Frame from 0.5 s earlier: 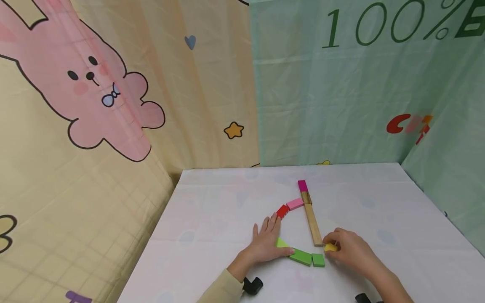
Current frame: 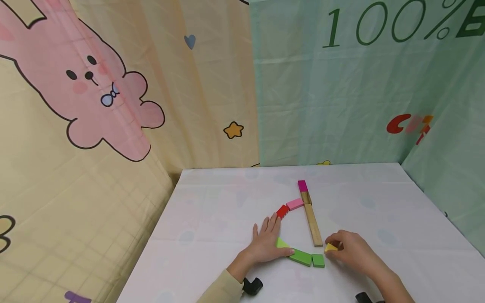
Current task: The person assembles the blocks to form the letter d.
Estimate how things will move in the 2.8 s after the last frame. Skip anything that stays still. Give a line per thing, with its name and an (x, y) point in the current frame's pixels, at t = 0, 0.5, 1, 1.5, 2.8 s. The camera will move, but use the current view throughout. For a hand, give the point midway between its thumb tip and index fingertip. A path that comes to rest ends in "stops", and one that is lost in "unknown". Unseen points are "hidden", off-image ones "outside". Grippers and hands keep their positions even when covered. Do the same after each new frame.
small yellow block: (330, 248) (326, 252) (323, 253) (323, 252) (318, 250)
right hand: (325, 252) (325, 251) (323, 251) (322, 251) (318, 244)

